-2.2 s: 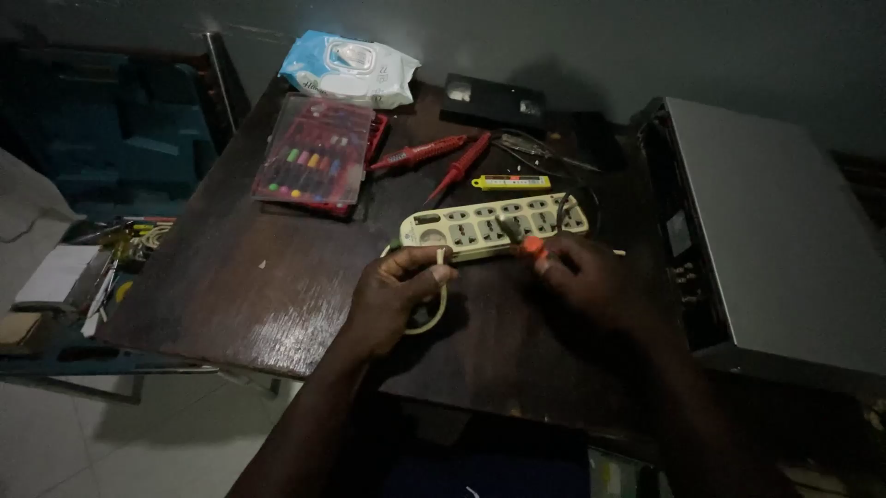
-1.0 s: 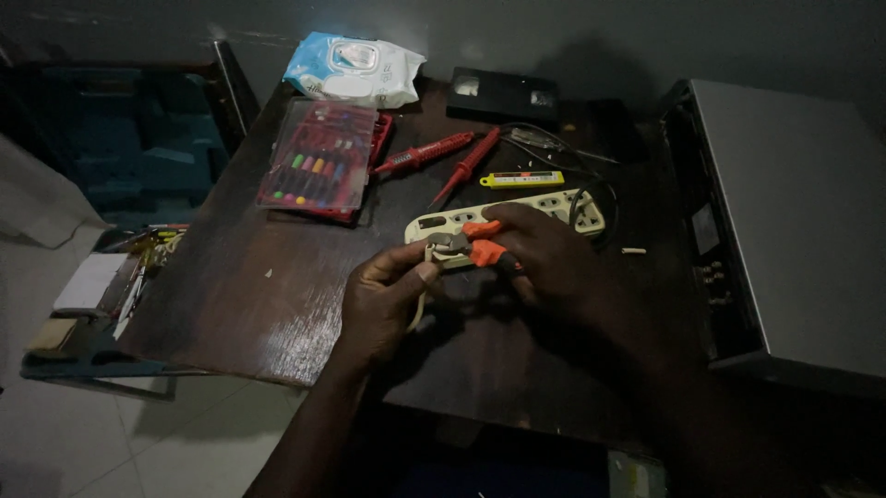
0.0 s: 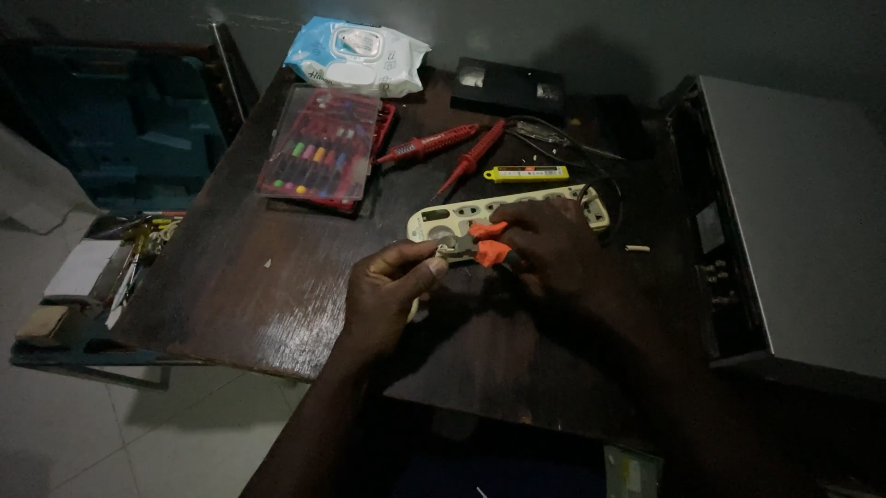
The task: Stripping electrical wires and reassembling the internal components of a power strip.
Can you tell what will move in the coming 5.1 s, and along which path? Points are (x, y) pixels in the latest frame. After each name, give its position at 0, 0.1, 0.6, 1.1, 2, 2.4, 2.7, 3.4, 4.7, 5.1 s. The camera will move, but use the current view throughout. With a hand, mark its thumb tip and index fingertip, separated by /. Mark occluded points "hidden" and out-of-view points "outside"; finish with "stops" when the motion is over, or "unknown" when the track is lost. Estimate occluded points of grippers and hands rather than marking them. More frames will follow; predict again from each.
orange-handled cutting pliers: (486, 245) (484, 244) (476, 251) (472, 254) (477, 256) (479, 256) (478, 248) (482, 286) stops
left hand: (443, 266)/(441, 248) (441, 270)/(436, 253) (435, 253)/(432, 242) (434, 253)/(430, 241) (436, 251)/(429, 243) (439, 254)/(434, 246) (437, 251)/(429, 235) (430, 259)/(438, 236) (473, 277)/(468, 264) (469, 272)/(464, 264)
right hand: (493, 259)/(499, 242) (491, 266)/(498, 246) (506, 277)/(477, 222) (498, 282)/(473, 219) (489, 280)/(473, 238) (488, 273)/(481, 246) (476, 263)/(471, 237) (486, 311)/(484, 268) (480, 264)/(467, 228) (478, 265)/(474, 213)

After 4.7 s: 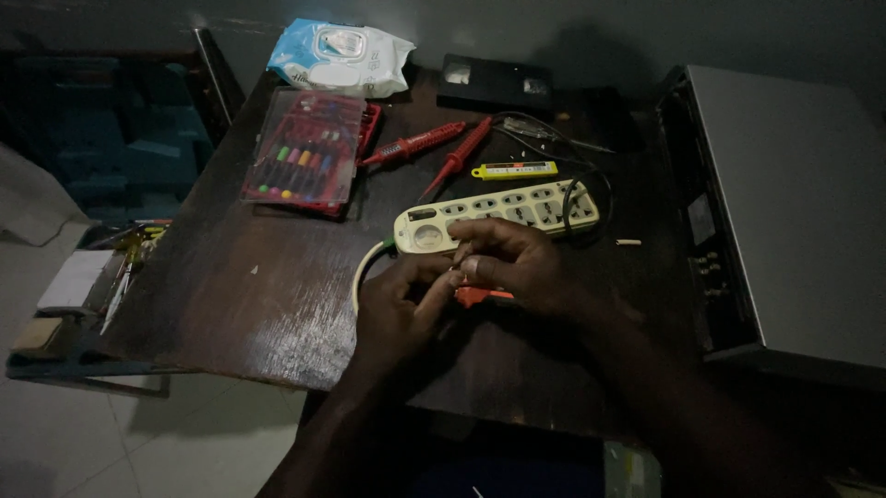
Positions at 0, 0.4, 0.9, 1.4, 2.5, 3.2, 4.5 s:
left hand: (458, 276)/(454, 264) (455, 271)/(450, 264) (436, 253)/(442, 254) (377, 204)/(383, 214) (345, 184)/(384, 186) (431, 230)/(441, 208) (426, 236)/(448, 214)
right hand: (466, 263)/(453, 227) (464, 264)/(459, 212) (483, 231)/(471, 221) (500, 215)/(493, 206) (490, 236)/(508, 190) stops

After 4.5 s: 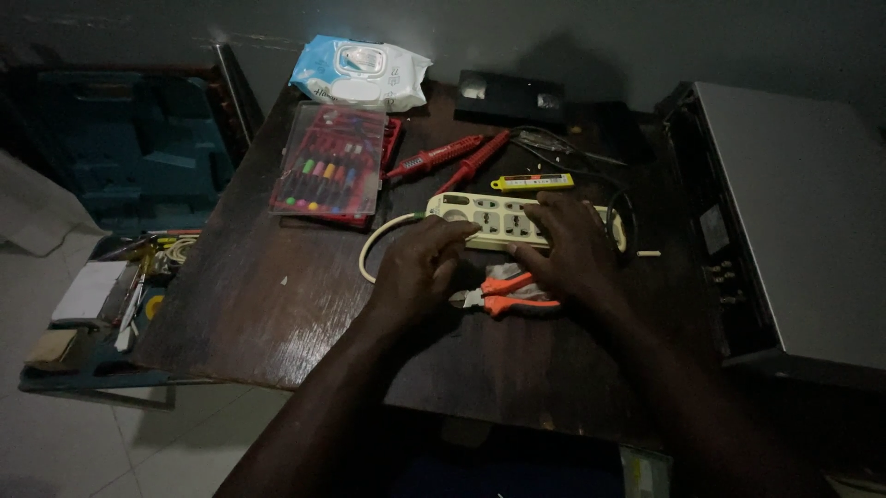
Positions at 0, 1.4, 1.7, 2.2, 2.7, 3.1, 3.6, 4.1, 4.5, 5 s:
coiled cream cable: (174, 250) (174, 250) (174, 250) (174, 250) (322, 143) (351, 52) (482, 30) (498, 21) (508, 13) (558, 19)
left hand: (456, 250)/(478, 229) (473, 278)/(499, 252) (461, 245)/(485, 221) (331, 207)/(328, 187) (348, 184)/(352, 189) (337, 131)/(342, 116) (440, 155)/(449, 153) (466, 167)/(474, 149) (472, 146)/(481, 143) (462, 140)/(471, 141)
right hand: (507, 250)/(525, 208) (488, 317)/(481, 299) (502, 307)/(498, 300) (492, 346)/(503, 326) (506, 368)/(506, 360) (481, 338)/(488, 333) (506, 181)/(514, 156) (511, 176)/(511, 148) (510, 177)/(509, 155) (536, 169)/(531, 161)

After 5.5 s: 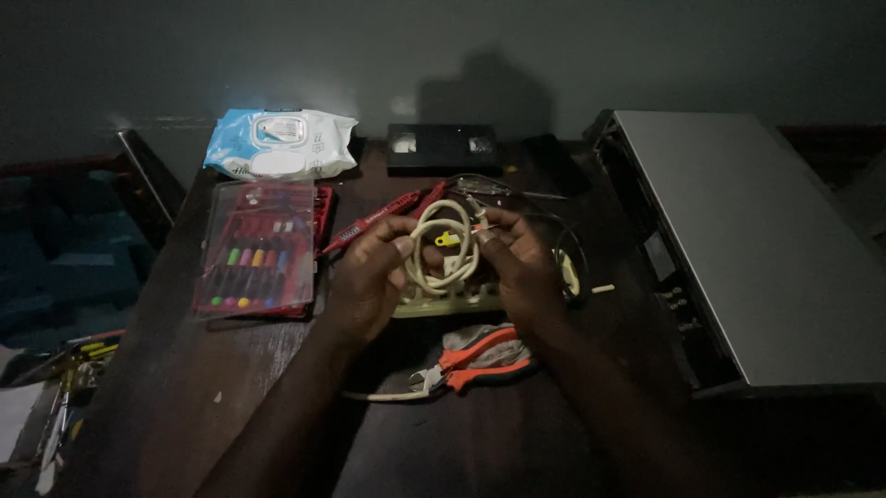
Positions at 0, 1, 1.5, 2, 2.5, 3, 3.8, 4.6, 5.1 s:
coiled cream cable: (443, 249) (450, 242) (442, 259) (443, 285) (440, 289) (437, 266) (442, 264) (441, 267) (441, 259)
left hand: (411, 241)/(424, 224) (403, 229)/(414, 211) (395, 238)/(411, 219) (424, 241)/(437, 238) (428, 239)/(429, 230) (410, 239)/(422, 238) (412, 243)/(418, 216) (436, 247)/(431, 239) (427, 247)/(429, 249)
right hand: (484, 231)/(481, 217) (482, 237)/(480, 213) (479, 250)/(476, 214) (462, 249)/(464, 227) (443, 277)/(446, 252) (438, 269)/(435, 263) (462, 254)/(452, 250) (459, 257)/(442, 259) (452, 264)/(441, 262)

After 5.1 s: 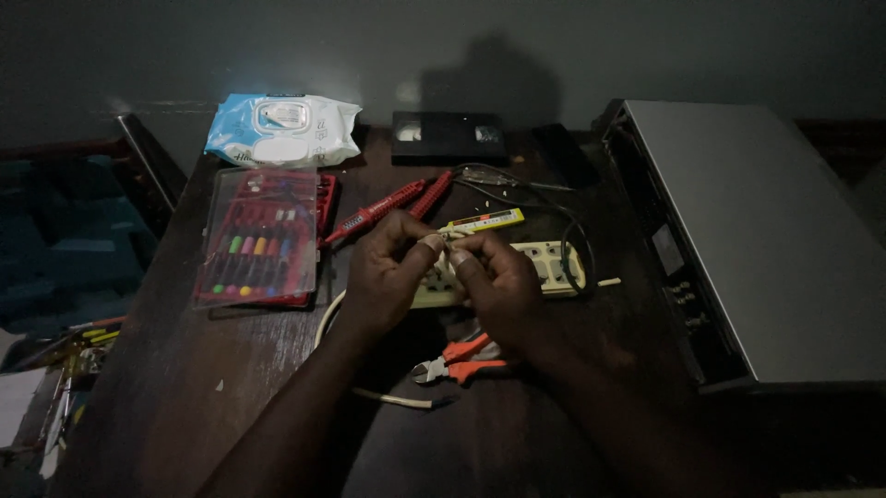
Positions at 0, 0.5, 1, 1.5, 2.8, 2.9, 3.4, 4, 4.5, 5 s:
left hand: (433, 237)/(434, 240) (453, 249)/(450, 246) (448, 243)/(446, 232) (440, 234)/(433, 222) (419, 229)/(418, 218) (410, 220)/(420, 211) (423, 226)/(436, 224) (426, 227)/(438, 228) (423, 223)/(439, 227) (431, 236)/(443, 224)
right hand: (458, 255)/(447, 253) (473, 246)/(461, 245) (465, 246)/(460, 244) (451, 263)/(448, 259) (449, 262)/(438, 258) (452, 260)/(441, 257) (464, 251)/(449, 250) (467, 246)/(451, 253) (464, 250)/(452, 250) (479, 235)/(457, 244)

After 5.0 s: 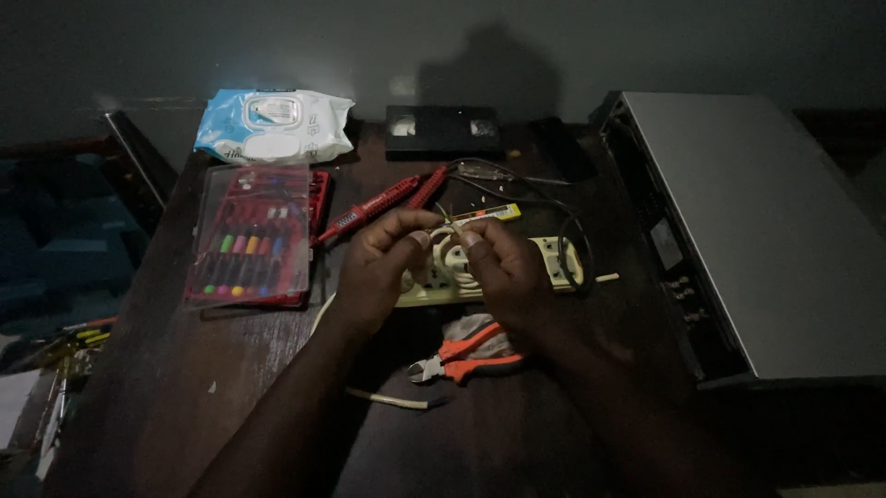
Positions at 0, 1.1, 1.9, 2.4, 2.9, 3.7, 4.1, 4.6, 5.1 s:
coiled cream cable: (450, 257) (449, 258) (431, 247) (435, 245) (434, 243) (442, 250) (443, 254) (435, 241) (440, 235)
left hand: (425, 233)/(438, 221) (441, 234)/(450, 226) (378, 204)/(398, 193) (394, 220)/(408, 199) (425, 248)/(418, 224) (454, 289)/(440, 245) (434, 226)/(441, 242) (404, 204)/(417, 226) (409, 218)/(419, 204)
right hand: (474, 232)/(452, 242) (466, 240)/(452, 245) (496, 213)/(489, 209) (466, 256)/(470, 215) (454, 267)/(475, 200) (477, 226)/(480, 211) (487, 222)/(480, 207) (477, 224)/(471, 209) (486, 229)/(481, 223)

